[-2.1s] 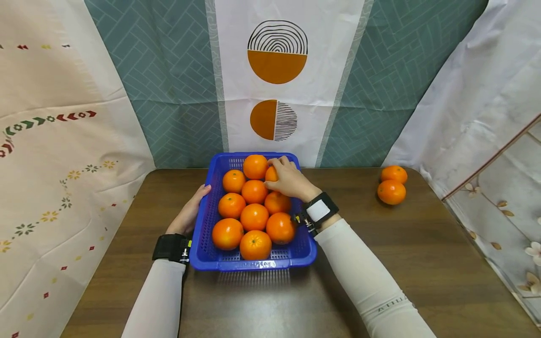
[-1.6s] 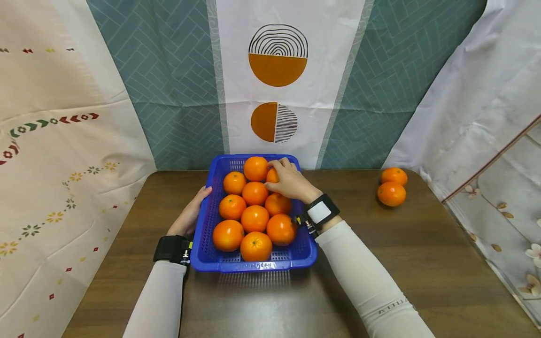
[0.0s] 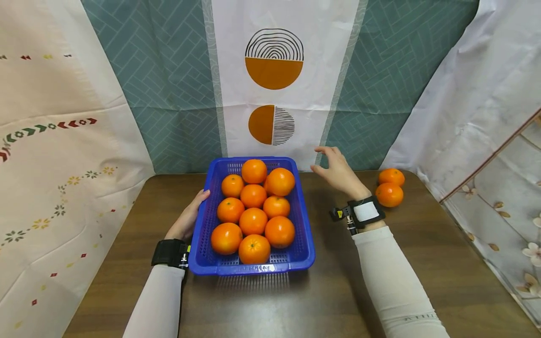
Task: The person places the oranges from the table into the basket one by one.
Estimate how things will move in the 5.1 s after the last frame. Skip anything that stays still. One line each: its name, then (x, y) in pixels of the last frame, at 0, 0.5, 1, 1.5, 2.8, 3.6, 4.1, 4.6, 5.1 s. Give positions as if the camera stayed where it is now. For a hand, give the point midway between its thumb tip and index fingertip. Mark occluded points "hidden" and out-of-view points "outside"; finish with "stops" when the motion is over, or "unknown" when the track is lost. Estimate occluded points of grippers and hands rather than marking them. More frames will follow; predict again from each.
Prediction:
orange: (389, 194) (389, 194) (389, 194) (389, 193) (388, 194) (388, 194) (379, 182) (356, 171) (344, 166)
right hand: (312, 158) (348, 166) (373, 174) (386, 179) (379, 191) (380, 192) (369, 179) (347, 169) (334, 164)

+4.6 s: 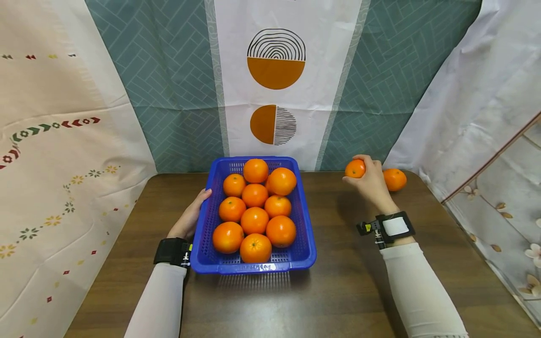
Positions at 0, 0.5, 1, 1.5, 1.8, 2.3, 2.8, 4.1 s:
orange: (358, 171) (345, 166) (325, 152) (300, 149) (290, 151) (275, 156) (254, 167) (231, 184)
right hand: (348, 169) (336, 164) (314, 152) (288, 148) (279, 150) (264, 156) (241, 168) (221, 184)

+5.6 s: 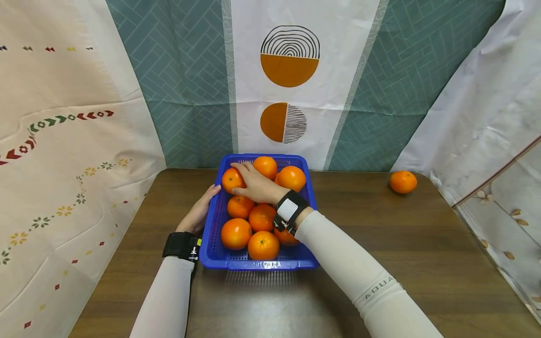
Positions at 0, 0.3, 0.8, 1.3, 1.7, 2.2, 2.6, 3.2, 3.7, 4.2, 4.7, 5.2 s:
right hand: (228, 177) (231, 168) (254, 151) (294, 141) (306, 146) (340, 148) (370, 154) (390, 160) (394, 167) (394, 170) (391, 177) (391, 177)

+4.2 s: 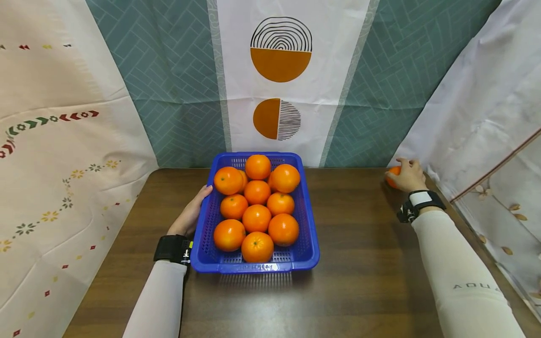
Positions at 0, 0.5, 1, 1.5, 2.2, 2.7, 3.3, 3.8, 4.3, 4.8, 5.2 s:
orange: (396, 177) (397, 174) (397, 174) (393, 169) (365, 157) (344, 148) (328, 147) (315, 148) (281, 155) (260, 169) (255, 177)
right hand: (391, 166) (388, 173) (388, 173) (385, 165) (358, 149) (336, 141) (319, 141) (305, 142) (269, 150) (249, 167) (243, 175)

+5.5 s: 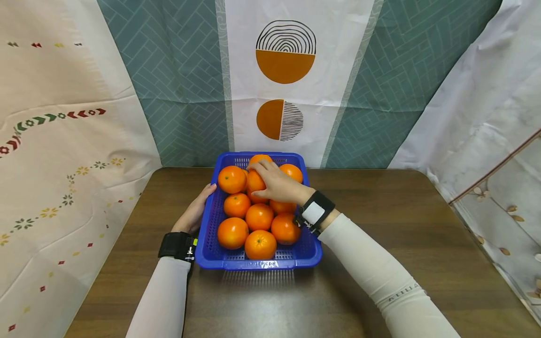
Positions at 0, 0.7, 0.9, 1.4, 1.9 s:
right hand: (247, 181) (245, 191) stops

